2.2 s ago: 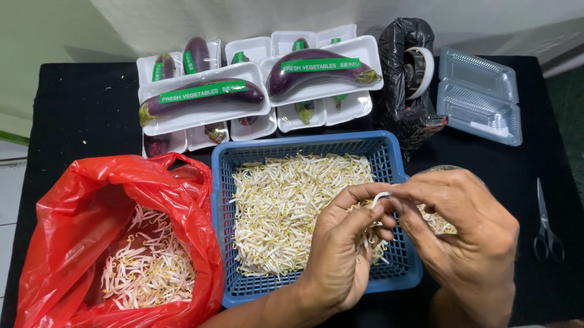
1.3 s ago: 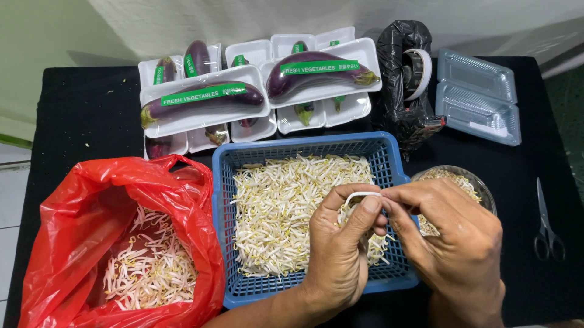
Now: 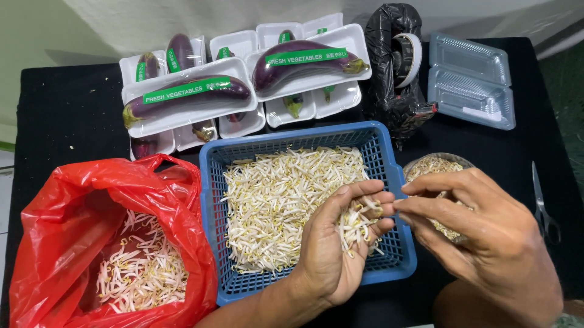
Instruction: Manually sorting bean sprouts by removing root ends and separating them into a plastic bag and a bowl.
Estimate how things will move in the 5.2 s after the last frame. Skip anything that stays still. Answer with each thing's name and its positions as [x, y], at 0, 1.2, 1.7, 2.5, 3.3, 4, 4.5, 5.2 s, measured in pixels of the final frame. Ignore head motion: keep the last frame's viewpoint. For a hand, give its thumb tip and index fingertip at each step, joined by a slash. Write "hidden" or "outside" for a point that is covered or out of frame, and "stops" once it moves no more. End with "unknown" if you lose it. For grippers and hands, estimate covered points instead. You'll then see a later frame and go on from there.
handful of bean sprouts: [358, 224] [355, 228] [357, 228] [356, 230] [365, 237] [351, 227] [337, 244] [332, 251]
single bean sprout: hidden hidden hidden hidden [384, 208] [360, 190] hidden hidden
left hand: [349, 189]/[379, 185] [348, 191]/[380, 181] [349, 190]/[382, 180] [349, 189]/[383, 178] [373, 196]/[390, 202] [350, 186]/[361, 182] [338, 206]/[337, 206] [299, 200]/[369, 206]
right hand: [409, 217]/[402, 199] [369, 232]/[372, 221] [374, 226]/[368, 210] [374, 228]/[370, 211] [398, 210]/[399, 199] [364, 208]/[375, 194] [350, 222]/[354, 214] [389, 253]/[381, 238]

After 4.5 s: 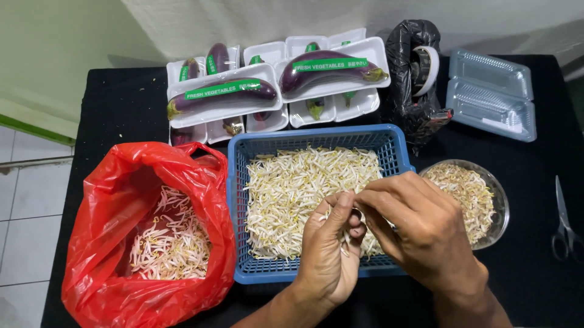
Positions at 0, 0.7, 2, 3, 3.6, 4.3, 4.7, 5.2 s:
handful of bean sprouts: [345, 231] [339, 238] [329, 224] [339, 243] [335, 235] [337, 232] [340, 238] [342, 243]
left hand: [348, 196]/[347, 197] [312, 188]/[377, 198] [351, 214]/[350, 203] [321, 194]/[373, 203] [357, 219]/[359, 216] [306, 187]/[370, 190] [318, 189]/[372, 194] [356, 211]/[367, 214]
right hand: [356, 204]/[360, 197] [392, 239]/[386, 224] [355, 200]/[360, 201] [349, 231]/[348, 220] [357, 218]/[361, 217] [426, 210]/[427, 198] [345, 218]/[345, 209] [379, 210]/[379, 212]

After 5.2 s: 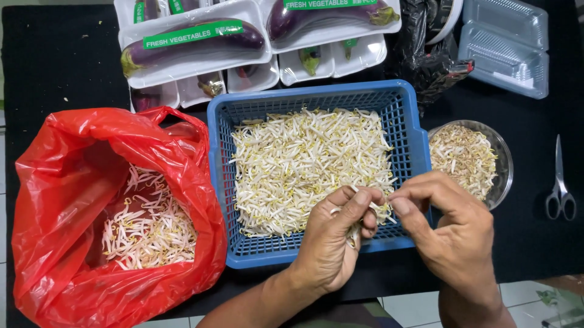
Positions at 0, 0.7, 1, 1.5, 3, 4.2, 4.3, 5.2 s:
handful of bean sprouts: [352, 230] [356, 227] [354, 219] [343, 221] [349, 227] [354, 237] [354, 238] [354, 224]
left hand: [368, 195]/[380, 196] [387, 210]/[389, 202] [391, 207]/[386, 202] [313, 177]/[371, 175] [329, 178]/[385, 179] [368, 205]/[367, 202] [370, 208]/[371, 195] [318, 176]/[383, 172]
right hand: [399, 195]/[397, 196] [397, 214]/[398, 207] [402, 201]/[407, 203] [490, 184]/[489, 179] [370, 223]/[359, 207] [380, 220]/[387, 206] [382, 214]/[387, 207] [439, 211]/[442, 203]

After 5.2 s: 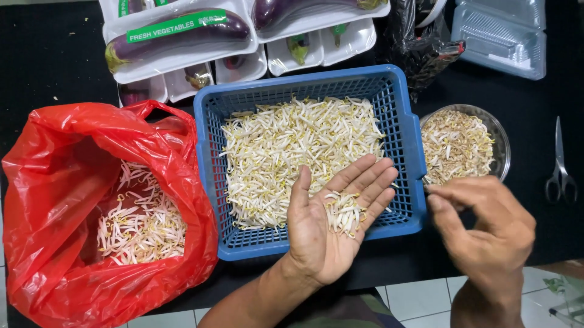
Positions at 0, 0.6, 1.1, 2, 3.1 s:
handful of bean sprouts: [344, 213] [348, 219] [341, 218] [334, 209] [347, 233]
left hand: [306, 166]/[373, 159] [331, 175]/[381, 172] [339, 181]/[360, 184] [365, 194]/[365, 197] [350, 185]/[357, 192]
right hand: [430, 197]/[433, 189] [375, 219]/[366, 206] [381, 204]/[375, 190] [374, 187]/[353, 179] [385, 185]/[386, 192]

